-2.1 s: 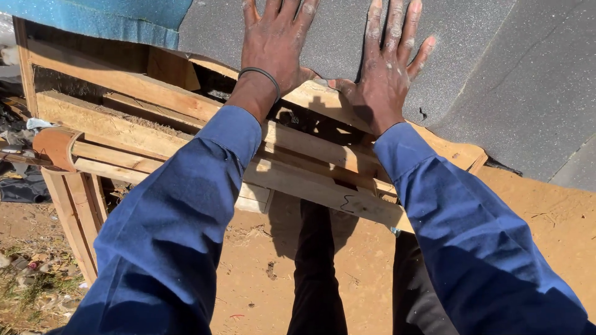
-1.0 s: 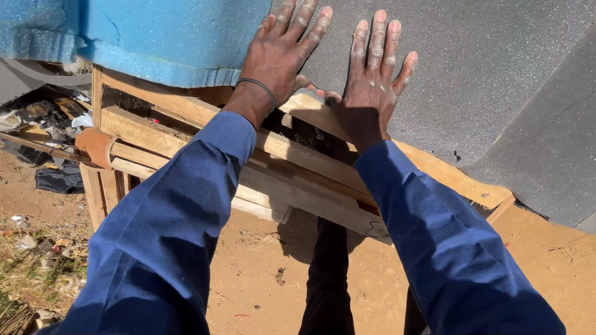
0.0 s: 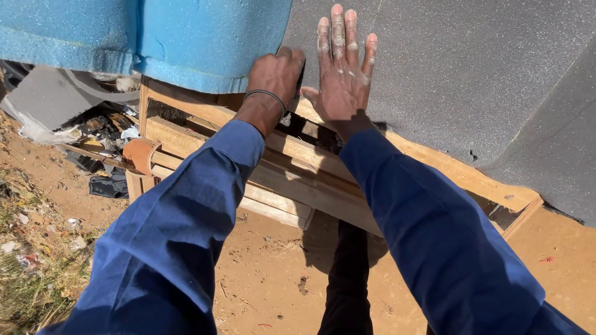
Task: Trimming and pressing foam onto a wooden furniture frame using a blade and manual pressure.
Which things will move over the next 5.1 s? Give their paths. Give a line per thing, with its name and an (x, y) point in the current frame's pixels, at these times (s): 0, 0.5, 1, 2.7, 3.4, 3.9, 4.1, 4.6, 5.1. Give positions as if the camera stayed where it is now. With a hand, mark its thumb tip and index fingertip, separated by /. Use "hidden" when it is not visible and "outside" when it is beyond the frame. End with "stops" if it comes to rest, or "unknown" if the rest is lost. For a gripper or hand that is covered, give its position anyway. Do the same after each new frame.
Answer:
left hand: (281, 72)/(293, 56) (285, 87)/(292, 69) (277, 91)/(277, 86) (277, 74)/(266, 77) (302, 69)/(303, 81) (286, 77)/(287, 78) (291, 70)/(292, 75) (298, 75)/(296, 78) (353, 113)/(349, 111)
right hand: (296, 88)/(325, 20) (292, 80)/(325, 17) (276, 83)/(311, 9) (287, 63)/(306, 64) (314, 87)/(323, 48) (340, 114)/(350, 73) (362, 131)/(368, 131) (359, 118)/(364, 123) (401, 139)/(408, 151)

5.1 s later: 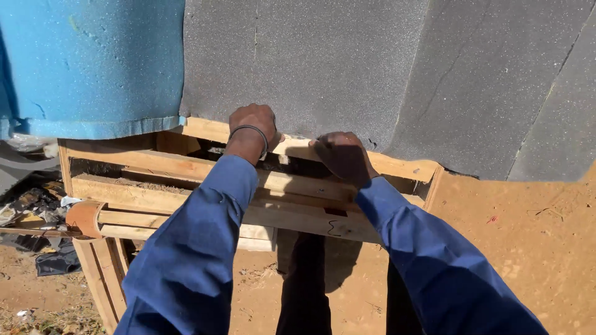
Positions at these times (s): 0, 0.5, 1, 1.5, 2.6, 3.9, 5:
left hand: (266, 131)/(263, 131) (268, 124)/(265, 124) (278, 139)/(271, 137) (309, 156)/(302, 143) (396, 146)/(370, 150) (393, 127)/(378, 134) (367, 149)/(368, 149)
right hand: (314, 144)/(322, 153) (335, 135)/(340, 145) (332, 134)/(343, 140) (332, 141)/(342, 154) (401, 158)/(406, 167) (391, 146)/(400, 155) (409, 145)/(426, 135)

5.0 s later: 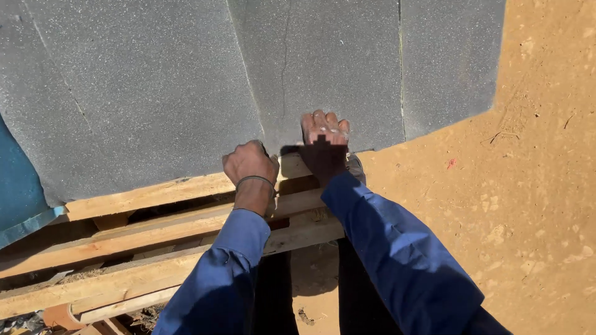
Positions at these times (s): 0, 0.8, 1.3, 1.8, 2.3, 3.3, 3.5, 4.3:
left hand: (261, 162)/(264, 162) (306, 142)/(306, 146) (277, 161)/(263, 154) (133, 117)/(82, 127) (103, 113)/(48, 115) (95, 150)/(54, 183) (105, 145)/(70, 177) (125, 156)/(69, 167)
right hand: (299, 144)/(308, 128) (340, 140)/(353, 146) (319, 119)/(342, 72) (246, 136)/(253, 72) (114, 111)/(96, 16) (127, 109)/(111, 12) (128, 107)/(111, 12) (124, 110)/(100, 14)

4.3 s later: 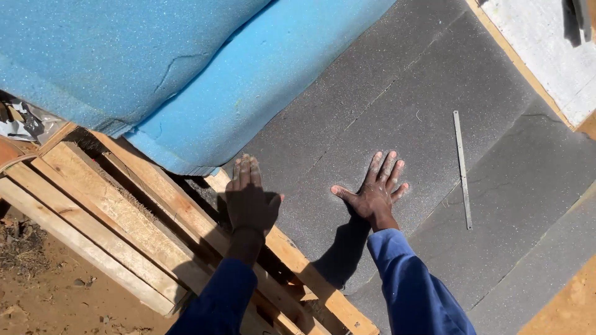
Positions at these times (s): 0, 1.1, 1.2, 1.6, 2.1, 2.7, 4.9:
left hand: (288, 199)/(252, 162) (277, 178)/(253, 150) (276, 178)/(253, 150) (276, 179)/(254, 151) (277, 181)/(252, 151) (278, 177)/(247, 153) unknown
right hand: (329, 191)/(379, 155) (257, 158)/(257, 144) (256, 156)/(258, 145) (258, 153)/(271, 150) (267, 146)/(276, 123) (272, 143)/(281, 123) outside

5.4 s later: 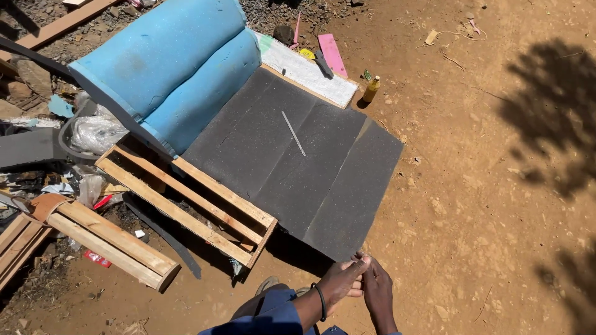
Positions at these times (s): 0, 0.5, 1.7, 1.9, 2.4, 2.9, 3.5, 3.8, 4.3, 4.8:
left hand: (367, 254)/(363, 260) (403, 244)/(392, 249) outside/(562, 231) outside/(570, 207) (594, 108)/(584, 116) (576, 60)/(571, 70) outside/(590, 11) outside/(563, 5) outside outside
right hand: (365, 257)/(353, 256) (395, 256)/(387, 260) (545, 230)/(537, 233) (539, 209)/(533, 215) (584, 109)/(579, 125) (566, 70)/(552, 71) (586, 19)/(583, 26) outside/(578, 10) outside outside

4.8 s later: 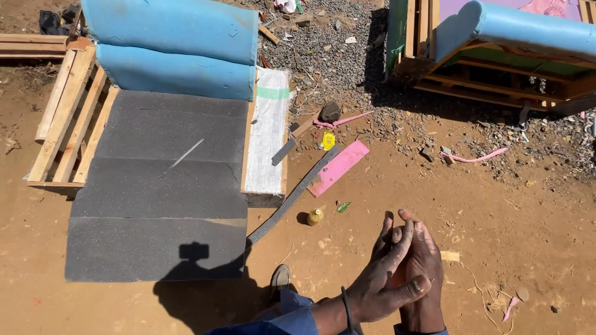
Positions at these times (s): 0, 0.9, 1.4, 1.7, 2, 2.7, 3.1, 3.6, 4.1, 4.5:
thin metal hacksaw blade: (185, 155) (185, 155) (185, 155) (185, 155) (185, 155) (185, 155) (185, 155) (185, 155) (182, 162) (235, 175)
left hand: (420, 277)/(409, 220) (416, 196)/(376, 158) (335, 161)/(310, 134) (320, 163)/(307, 135) (302, 156)/(294, 172) (247, 157)/(239, 169) (212, 170)/(196, 177) (191, 170)/(182, 165) (175, 172)/(174, 171) (251, 188)/(252, 193)
right hand: (420, 222)/(403, 213) (378, 159)/(375, 169) (318, 144)/(314, 152) (318, 141)/(317, 151) (326, 136)/(323, 146) (293, 129)/(292, 134) (277, 142)/(277, 149) (283, 177)/(289, 187) (281, 178)/(283, 188) (280, 179)/(283, 185)

